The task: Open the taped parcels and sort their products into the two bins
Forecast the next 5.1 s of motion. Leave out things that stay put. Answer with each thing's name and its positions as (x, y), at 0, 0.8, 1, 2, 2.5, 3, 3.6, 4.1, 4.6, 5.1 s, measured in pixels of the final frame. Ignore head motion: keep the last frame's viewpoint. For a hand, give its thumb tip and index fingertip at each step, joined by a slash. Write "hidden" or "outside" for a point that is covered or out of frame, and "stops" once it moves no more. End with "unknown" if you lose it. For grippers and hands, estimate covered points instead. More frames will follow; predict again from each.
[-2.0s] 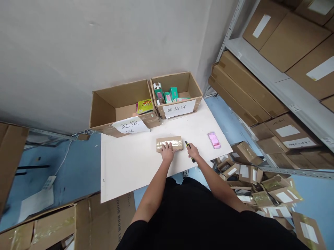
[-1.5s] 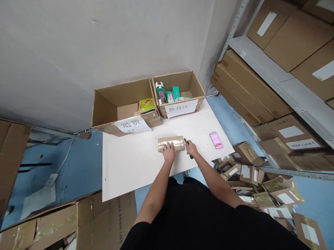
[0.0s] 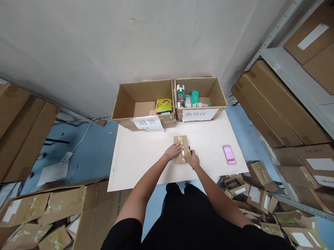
small taped cardboard parcel: (181, 149) (175, 147) (175, 147) (174, 149) (164, 152) (164, 153) (164, 154) (163, 157) (164, 154) (166, 155)
black and yellow utility knife: (191, 154) (196, 155) (194, 154) (200, 156) stops
left hand: (177, 154)/(184, 150) (181, 154)/(177, 146) (181, 154)/(177, 146) (173, 152)/(167, 146) (162, 152)/(156, 153) (152, 153)/(153, 154) (161, 166)/(162, 163) (162, 175)/(163, 171) (163, 173)/(165, 169) (163, 171)/(165, 171)
right hand: (185, 155)/(190, 152) (194, 149)/(193, 151) (191, 148)/(192, 151) (179, 150)/(186, 148) (169, 146)/(174, 141) unknown

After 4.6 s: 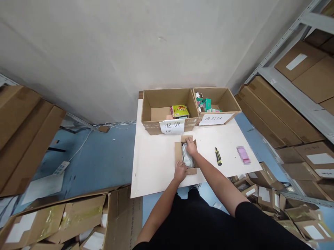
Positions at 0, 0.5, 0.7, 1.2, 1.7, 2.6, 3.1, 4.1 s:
small taped cardboard parcel: (186, 156) (188, 156) (189, 156) (189, 156) (183, 156) (157, 157) stops
clear plastic wrapping: (187, 156) (188, 161) (189, 162) (189, 160) (184, 158) (194, 174) stops
left hand: (188, 174)/(190, 170) (188, 172)/(190, 171) (188, 171)/(190, 172) (188, 170)/(189, 171) (182, 170)/(184, 171) (157, 171)/(161, 166) unknown
right hand: (188, 147)/(185, 141) (184, 154)/(185, 146) (186, 151)/(187, 147) (189, 156)/(186, 147) (187, 155)/(181, 142) (192, 157)/(186, 146) (192, 161)/(194, 152) (194, 151)/(193, 142)

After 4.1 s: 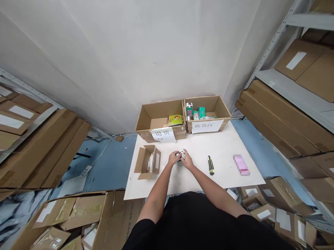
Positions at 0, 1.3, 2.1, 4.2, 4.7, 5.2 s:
pale blue bottle: hidden (181, 145) (179, 133) (182, 146) (176, 151) (179, 153)
right hand: (182, 157)/(182, 149) (180, 142)/(186, 138) (178, 149)/(186, 128) (184, 156)/(184, 155) (183, 156)/(184, 158) unknown

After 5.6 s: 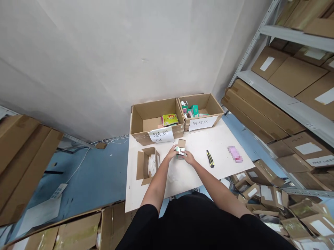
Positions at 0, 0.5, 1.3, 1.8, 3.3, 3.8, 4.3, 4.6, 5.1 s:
small taped cardboard parcel: (149, 165) (149, 165) (149, 165) (149, 165) (146, 166) (160, 161) (249, 170) outside hidden
green and white product carton: (180, 151) (181, 153) (195, 109) (190, 107) stops
clear plastic wrapping: (174, 172) (174, 172) (174, 172) (174, 172) (148, 168) (160, 161) (243, 170) (333, 232) hidden
left hand: (179, 152)/(180, 146) (179, 156)/(181, 152) (195, 113)/(196, 106) (185, 116)/(184, 107) (152, 181)/(151, 175) (160, 178)/(161, 175) (237, 185)/(237, 182) (315, 239)/(317, 238) outside
right hand: (181, 155)/(182, 152) (184, 156)/(184, 152) (199, 111)/(198, 107) (196, 114)/(196, 107) (147, 168)/(147, 162) (166, 177)/(164, 165) (245, 192)/(245, 190) outside outside

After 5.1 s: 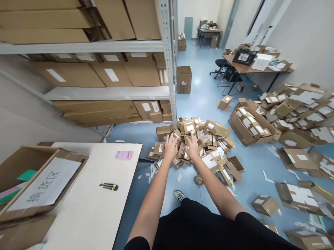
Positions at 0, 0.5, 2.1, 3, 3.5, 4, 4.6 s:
left hand: (175, 145)/(178, 138) (104, 233)/(97, 221) outside unknown
right hand: (187, 146)/(186, 138) (106, 218)/(92, 214) outside unknown

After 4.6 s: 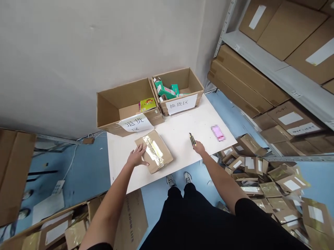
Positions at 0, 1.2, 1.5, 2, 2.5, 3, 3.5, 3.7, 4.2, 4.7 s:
black and yellow utility knife: (193, 140) (157, 140) (160, 142) (174, 149) (192, 138) (192, 144) (191, 145) (190, 147) (193, 149) (190, 151)
larger yellow-taped cardboard parcel: (154, 151) (161, 146) (159, 146) (161, 145) (169, 147) stops
left hand: (147, 165)/(147, 146) (164, 158)/(155, 143) (164, 158)/(154, 143) (166, 156)/(155, 143) (177, 154)/(163, 151) (180, 156)/(175, 146) unknown
right hand: (193, 145)/(193, 142) (160, 145)/(156, 140) (162, 148)/(159, 142) (178, 155)/(173, 151) (195, 144)/(191, 138) (195, 148)/(191, 141) (192, 154)/(189, 146) (193, 153)/(191, 145) (195, 154)/(193, 147) (193, 159)/(190, 151)

